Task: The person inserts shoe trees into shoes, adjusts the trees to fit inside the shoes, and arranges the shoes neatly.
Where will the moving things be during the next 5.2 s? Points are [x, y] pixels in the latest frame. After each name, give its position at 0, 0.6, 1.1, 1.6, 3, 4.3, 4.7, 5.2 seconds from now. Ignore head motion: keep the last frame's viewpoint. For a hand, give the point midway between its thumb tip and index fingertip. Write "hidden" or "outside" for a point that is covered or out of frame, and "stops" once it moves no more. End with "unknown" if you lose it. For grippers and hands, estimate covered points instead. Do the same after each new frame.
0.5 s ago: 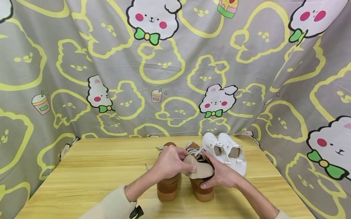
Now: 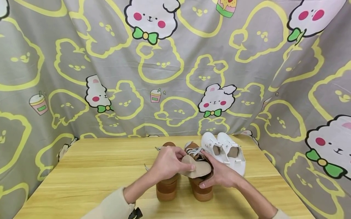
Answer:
left hand: [192, 164] [198, 164] [203, 164] [201, 165] [203, 163] [198, 161] [196, 160] [196, 157]

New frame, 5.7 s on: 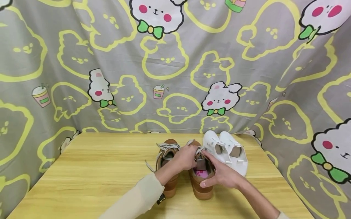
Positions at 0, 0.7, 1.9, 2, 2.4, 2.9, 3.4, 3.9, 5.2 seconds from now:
brown lace-up sneaker: [201, 173] [201, 173] [201, 173] [201, 173] [201, 173] [201, 173] [200, 171] [192, 171] [196, 155]
brown lace-up sneaker: [168, 169] [168, 169] [168, 169] [168, 169] [168, 169] [168, 169] [169, 171] [171, 171] [177, 155]
left hand: [198, 158] [196, 159] [197, 158] [198, 158] [192, 151] [163, 151] [162, 160] [163, 161] [170, 148]

